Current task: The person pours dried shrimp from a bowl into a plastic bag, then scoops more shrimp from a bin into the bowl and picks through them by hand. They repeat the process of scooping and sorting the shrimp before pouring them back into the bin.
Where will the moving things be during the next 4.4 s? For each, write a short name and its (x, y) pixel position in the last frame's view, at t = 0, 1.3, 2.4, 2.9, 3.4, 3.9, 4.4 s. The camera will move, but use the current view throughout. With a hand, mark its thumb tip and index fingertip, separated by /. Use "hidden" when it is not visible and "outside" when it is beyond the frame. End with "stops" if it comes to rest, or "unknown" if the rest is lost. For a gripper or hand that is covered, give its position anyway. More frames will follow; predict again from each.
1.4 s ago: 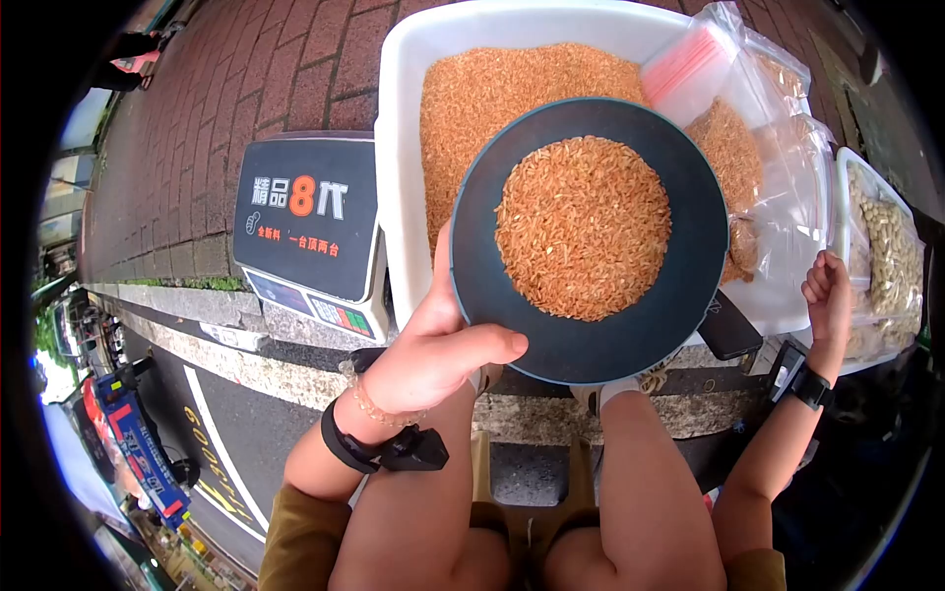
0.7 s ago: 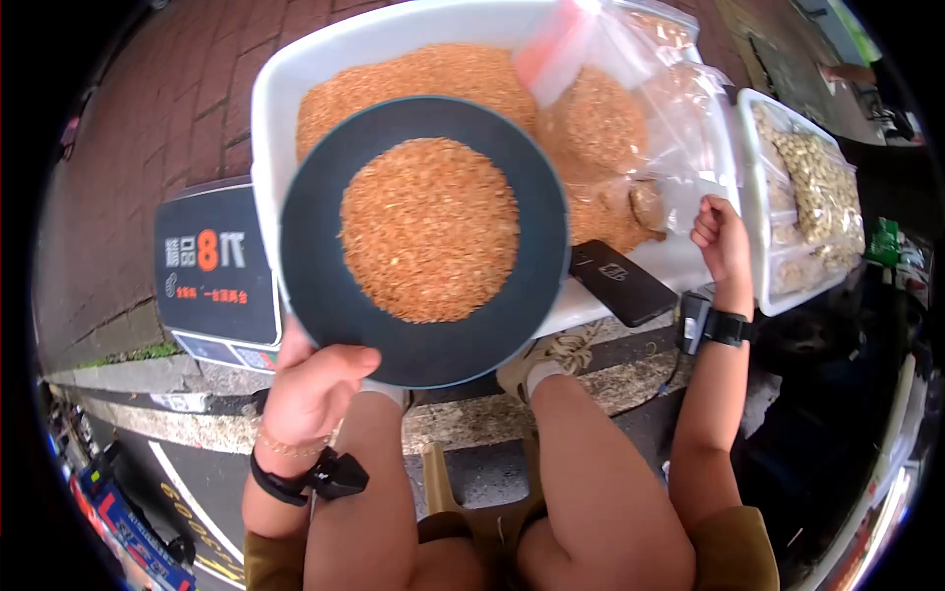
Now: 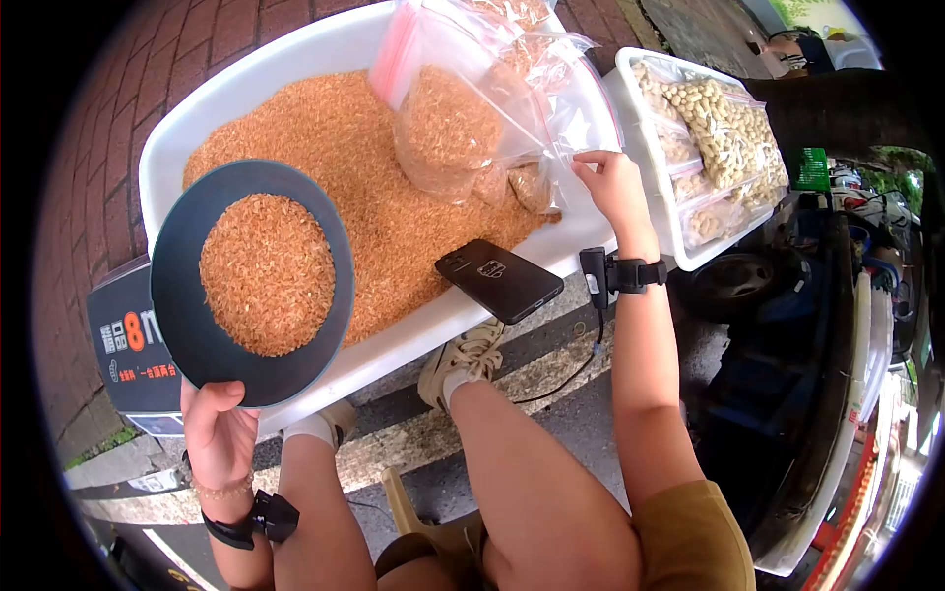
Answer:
dark teal bowl: (253, 284) (249, 282) (594, 166) (687, 136) (611, 72) (541, 36) (451, 30)
clear plastic bag of dried shrimp: (453, 114) (453, 114) (453, 114) (484, 110) (465, 118) (489, 122) (481, 111)
left hand: (224, 381)/(217, 321) (226, 379)/(221, 313) (423, 27)/(501, 92) (447, 112)/(480, 66) (427, 122)/(442, 107) (424, 135)/(442, 110) (410, 132)/(420, 94)
right hand: (577, 161)/(584, 158) (589, 149)/(576, 151) (598, 318)/(731, 174) (700, 214)/(782, 152) (632, 128)/(698, 31) (589, 104)/outside (561, 88)/outside

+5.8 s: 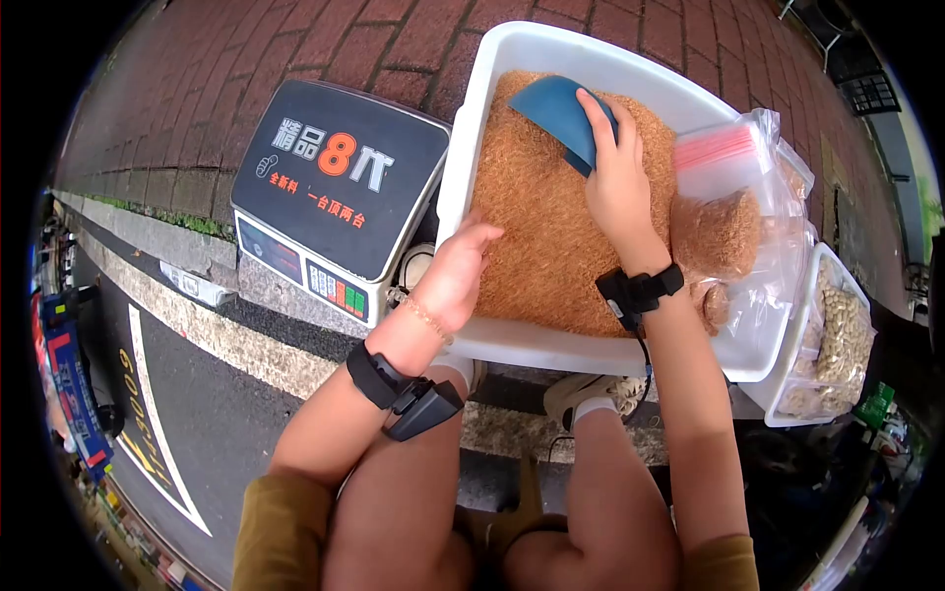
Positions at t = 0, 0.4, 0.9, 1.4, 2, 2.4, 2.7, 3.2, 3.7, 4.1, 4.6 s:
dark teal bowl: (563, 120) (583, 184) (645, 239) (664, 264) (642, 275) (618, 250) (617, 244) (620, 248) (628, 252) (642, 256) (642, 257)
left hand: (496, 225)/(481, 209) (494, 220)/(481, 209) (518, 209)/(529, 202) (587, 202)/(604, 186) (587, 196)/(601, 192) (578, 282)/(560, 219) (564, 270)/(557, 192) (563, 279)/(555, 204) (562, 283)/(563, 196) (576, 301)/(573, 195) (576, 301)/(580, 205)
right hand: (607, 160)/(590, 94) (616, 225)/(629, 168) (654, 300)/(663, 256) (653, 352)/(682, 293) (712, 311)/(679, 280) (660, 293)/(662, 258) (642, 301)/(662, 243) (645, 309)/(668, 245) (650, 325)/(681, 254) (660, 331)/(676, 268) (661, 332)/(683, 265)

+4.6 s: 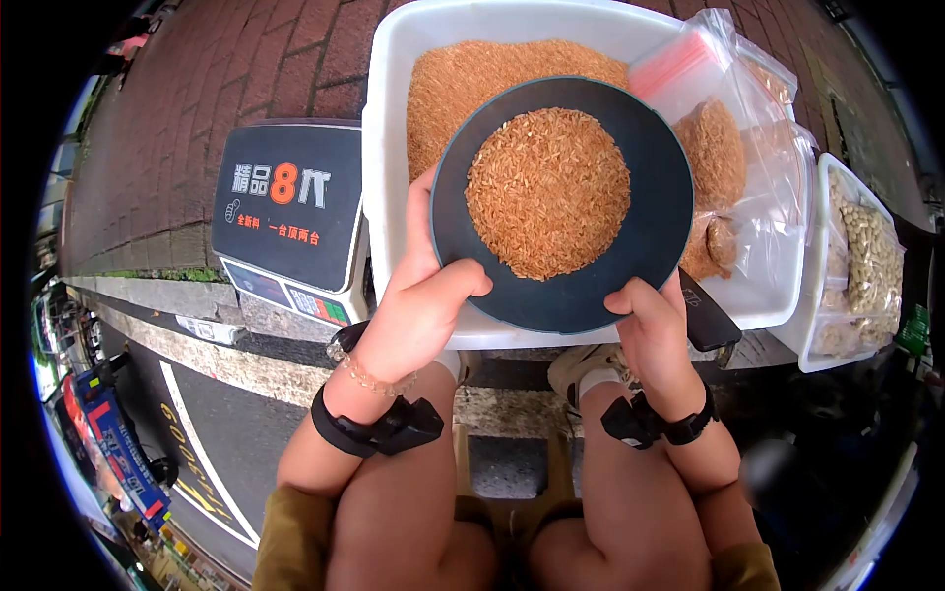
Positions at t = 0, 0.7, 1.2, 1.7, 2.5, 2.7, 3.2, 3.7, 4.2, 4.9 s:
dark teal bowl: (561, 204) (564, 206) (563, 207) (565, 210) (544, 220) (548, 194) (548, 203) (582, 242) (592, 251) (563, 217)
left hand: (476, 275)/(463, 167) (477, 278)/(456, 167) (478, 278)/(458, 167) (478, 282)/(455, 161) (467, 271)/(455, 160) (493, 251)/(453, 144) (465, 280)/(443, 143) (494, 298)/(489, 151) (503, 308)/(513, 163) (485, 274)/(466, 154)
right hand: (615, 289)/(634, 203) (614, 289)/(626, 222) (615, 288)/(624, 229) (615, 291)/(621, 233) (628, 244)/(614, 199) (600, 263)/(591, 203) (614, 279)/(614, 209) (672, 226)/(667, 210) (660, 234)/(657, 219) (630, 248)/(635, 201)

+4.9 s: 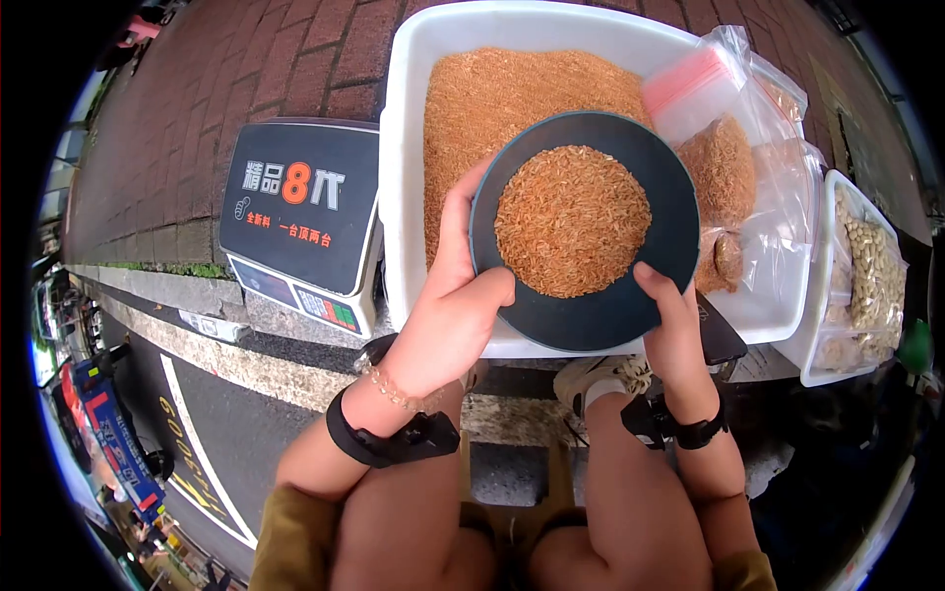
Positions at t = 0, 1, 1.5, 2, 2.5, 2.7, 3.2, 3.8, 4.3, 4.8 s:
dark teal bowl: (583, 230) (594, 232) (590, 230) (598, 232) (596, 232) (596, 232) (595, 237) (591, 203) (596, 208) (614, 206)
left hand: (506, 284)/(490, 163) (514, 289)/(500, 167) (509, 285)/(500, 173) (522, 295)/(513, 169) (512, 285)/(507, 169) (519, 287)/(510, 170) (507, 289)/(509, 162) (538, 271)/(503, 170) (530, 281)/(507, 180) outside
right hand: (645, 262)/(650, 215) (636, 306)/(658, 234) (631, 307)/(656, 233) (636, 300)/(648, 245) (635, 299)/(649, 242) (632, 303)/(650, 246) (630, 307)/(648, 243) (623, 287)/(651, 203) (625, 301)/(645, 224) (651, 306)/(651, 239)

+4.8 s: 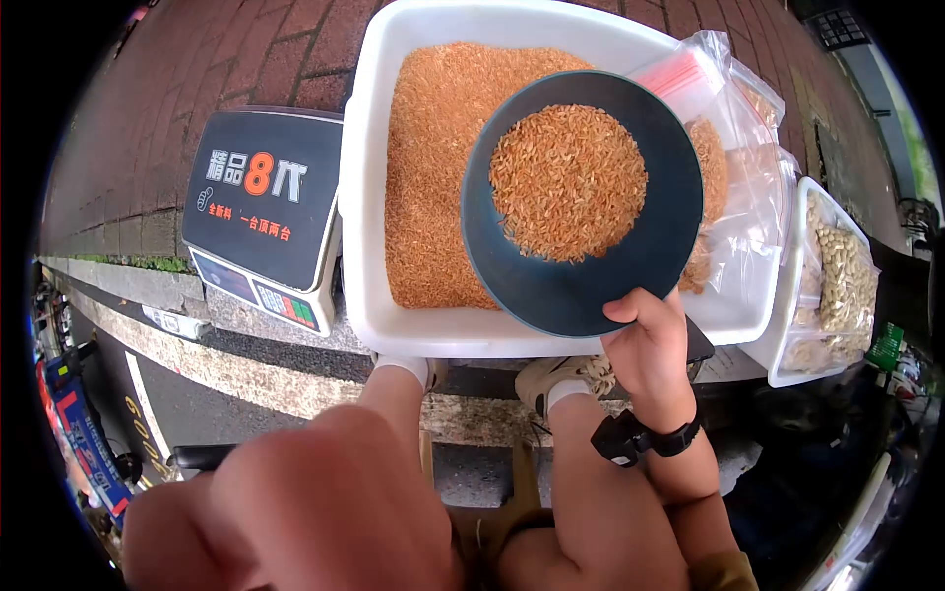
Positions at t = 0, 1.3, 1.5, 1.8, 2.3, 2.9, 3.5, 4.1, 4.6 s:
dark teal bowl: (582, 202) (579, 198) (573, 200) (570, 200) (569, 201) (545, 184) (532, 206) (548, 202) (532, 213)
right hand: (617, 306)/(620, 238) (612, 294)/(627, 225) (609, 297)/(622, 229) (613, 297)/(618, 230) (614, 298)/(615, 231) (581, 283)/(616, 195) (569, 295)/(596, 212) (571, 303)/(593, 227) (597, 304)/(586, 247)

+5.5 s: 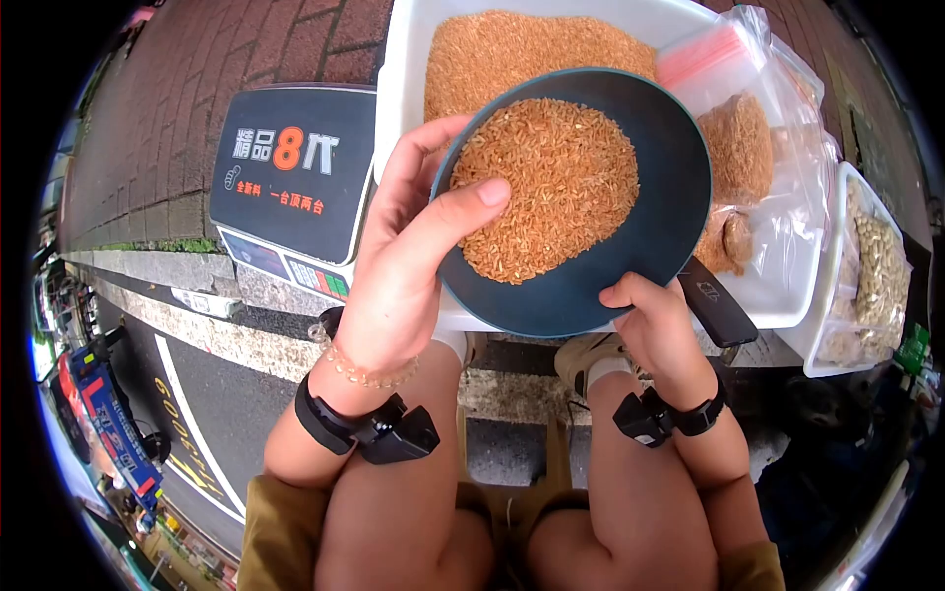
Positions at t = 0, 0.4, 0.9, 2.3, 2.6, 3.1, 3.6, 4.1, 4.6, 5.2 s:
dark teal bowl: (571, 201) (566, 201) (555, 209) hidden (562, 230) (560, 228) (562, 227) stops
left hand: (498, 178)/(484, 122) (452, 136)/(479, 124) (431, 131)/(472, 129) unknown
right hand: (607, 282)/(601, 250) (606, 291)/(598, 254) (596, 301)/(585, 262) (548, 259)/(548, 250) (544, 258)/(546, 247) (615, 257)/(622, 236) (632, 272)/(632, 256) (716, 272)/(688, 275) (718, 300)/(712, 263) (629, 286)/(626, 208)

